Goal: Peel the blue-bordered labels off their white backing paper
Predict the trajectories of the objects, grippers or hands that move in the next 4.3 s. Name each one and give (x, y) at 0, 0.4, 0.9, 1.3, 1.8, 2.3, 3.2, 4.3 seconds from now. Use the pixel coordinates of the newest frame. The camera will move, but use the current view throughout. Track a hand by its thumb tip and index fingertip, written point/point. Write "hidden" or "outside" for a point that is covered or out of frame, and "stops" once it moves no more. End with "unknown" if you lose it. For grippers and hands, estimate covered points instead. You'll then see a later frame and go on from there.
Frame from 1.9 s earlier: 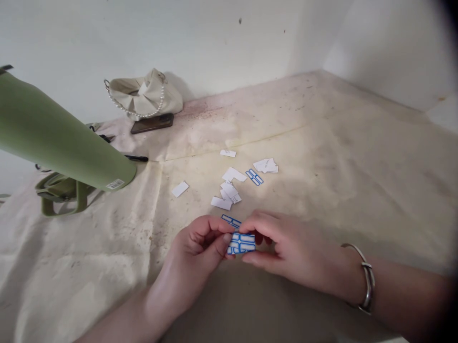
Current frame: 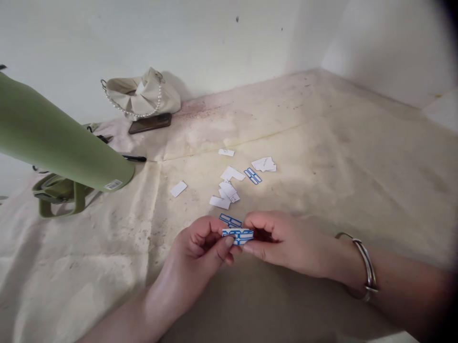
stack of blue-bordered labels: (238, 234) (231, 226) (233, 226) (235, 224) (236, 224) (203, 204) (214, 209) (235, 229)
blue-bordered label piece: (240, 243) (240, 243) (240, 243) (240, 243) (240, 243) (240, 243) (228, 243) (232, 242)
left hand: (236, 240)/(235, 242) (229, 233)/(228, 233) (230, 233)/(231, 237) (228, 229)/(224, 232) (230, 230)/(229, 234) (198, 211)/(193, 214) (208, 217)/(204, 221) (228, 238)/(228, 239)
right hand: (245, 246)/(248, 250) (243, 249)/(246, 252) (242, 235)/(244, 240) (243, 231)/(251, 240) (244, 228)/(253, 245) (246, 227)/(240, 219) (243, 242)/(241, 244) (246, 234)/(258, 234)

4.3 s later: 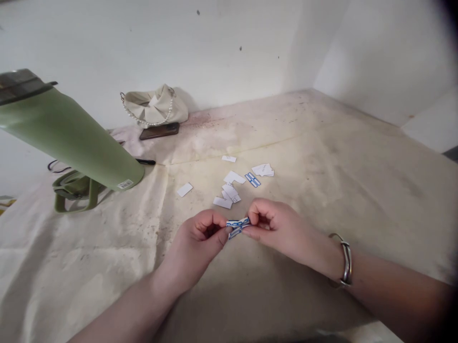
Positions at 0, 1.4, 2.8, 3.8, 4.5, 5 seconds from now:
stack of blue-bordered labels: (238, 223) (232, 220) (223, 208) (237, 222) (236, 213) (234, 211)
blue-bordered label piece: hidden hidden (232, 234) (235, 234) (235, 223) (236, 218)
left hand: (231, 230)/(231, 232) (227, 221)/(224, 225) (218, 211)/(214, 216) (232, 226)/(229, 230) (231, 222)/(228, 227) (227, 220)/(225, 224)
right hand: (247, 229)/(257, 228) (248, 220)/(250, 229) (244, 234)/(244, 238) (243, 228)/(244, 231) (240, 217)/(241, 224) (242, 211)/(236, 218)

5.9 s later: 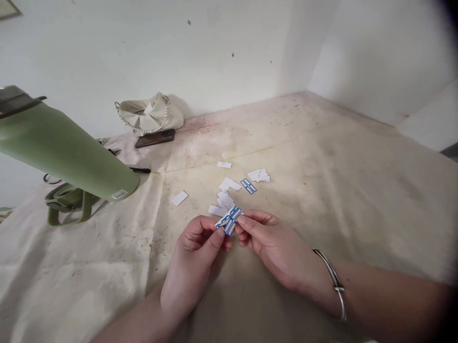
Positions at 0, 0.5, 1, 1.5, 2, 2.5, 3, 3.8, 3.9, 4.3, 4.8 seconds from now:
stack of blue-bordered labels: (229, 219) (227, 220) (227, 225) (228, 234) (228, 234) (225, 229) (228, 228) (196, 205) (196, 204) (197, 205) (198, 207)
left hand: (223, 232)/(224, 234) (225, 229)/(225, 232) (225, 231)/(223, 232) (226, 233)/(224, 238) (226, 232)/(224, 238) (225, 232)/(226, 235) (225, 232)/(225, 234) (194, 211)/(193, 216) stops
right hand: (238, 217)/(236, 226) (234, 221)/(231, 229) (232, 224)/(233, 235) (234, 249)/(223, 226) (233, 248)/(227, 221) (235, 231)/(247, 247) (235, 230)/(245, 243) (242, 210)/(236, 194) (238, 214)/(231, 194) (220, 225)/(219, 217) (224, 204)/(223, 212)

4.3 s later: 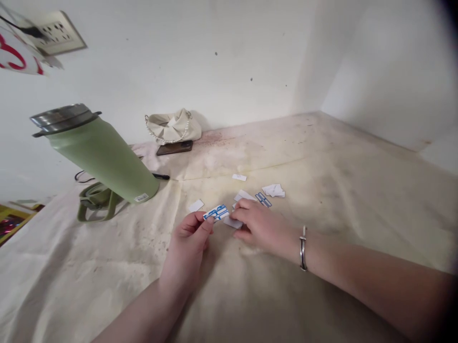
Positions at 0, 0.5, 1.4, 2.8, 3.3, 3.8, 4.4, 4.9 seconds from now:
stack of blue-bordered labels: (216, 213) (218, 215) (231, 229) (231, 228) (230, 226) (219, 217) stops
white-backed label piece: (233, 222) (235, 217) (232, 238) hidden hidden hidden hidden hidden
left hand: (213, 218)/(211, 224) (214, 220)/(213, 225) (233, 235)/(231, 242) (228, 229)/(224, 234) (227, 230)/(226, 234) (217, 221)/(215, 227) stops
right hand: (235, 236)/(235, 227) (241, 215)/(240, 222) (239, 230)/(243, 234) (236, 239)/(232, 217) (238, 226)/(240, 234) (244, 223)/(237, 205) (246, 220)/(239, 208) (249, 203)/(243, 207)

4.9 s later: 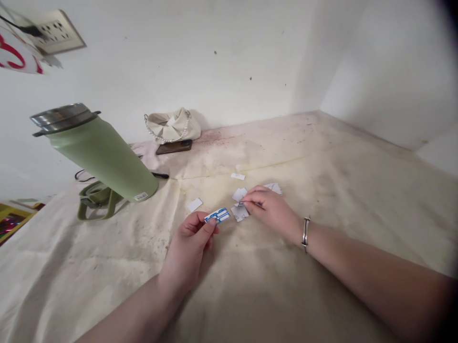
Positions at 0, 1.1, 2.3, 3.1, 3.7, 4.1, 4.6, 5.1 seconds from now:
stack of blue-bordered labels: (217, 216) (226, 223) (216, 216) (226, 225) stops
white-backed label piece: (242, 203) (230, 227) hidden hidden hidden hidden hidden hidden
white-backed label piece: (243, 212) (243, 212) (242, 211) (230, 235) (233, 234) (232, 234) hidden hidden
left hand: (216, 220)/(213, 225) (227, 232)/(225, 235) (217, 221)/(213, 225) (229, 232)/(225, 238) (230, 232)/(226, 238) (232, 232)/(229, 237) (230, 232)/(228, 236) (224, 228)/(223, 230)
right hand: (246, 201)/(241, 206) (236, 222)/(243, 227) (246, 217)/(239, 213) (234, 224)/(242, 230) (235, 221)/(241, 227) (235, 220)/(241, 226) (234, 224)/(236, 216) (233, 225)/(235, 233)

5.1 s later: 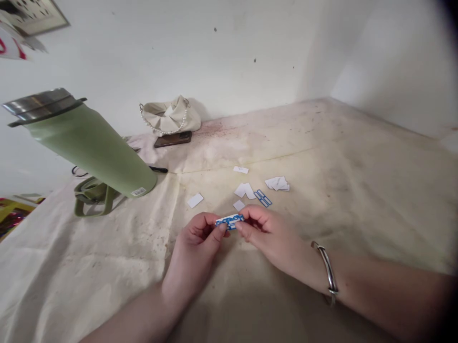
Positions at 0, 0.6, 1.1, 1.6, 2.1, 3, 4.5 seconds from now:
stack of blue-bordered labels: (230, 221) (231, 222) (233, 221) (223, 214) (223, 213) (229, 217) (228, 219)
white-backed label piece: (239, 205) (239, 205) (239, 205) (239, 205) (241, 206) (233, 224) hidden
left hand: (227, 226)/(225, 228) (226, 226)/(225, 229) (229, 230)/(229, 232) (218, 220)/(216, 223) (218, 219)/(214, 222) (226, 228)/(224, 230) (226, 224)/(222, 230)
right hand: (236, 223)/(239, 231) (237, 226)/(225, 226) (238, 224)/(230, 229) (256, 196)/(249, 190) (246, 208)/(242, 211) (236, 217)/(243, 222) (250, 200)/(247, 210)

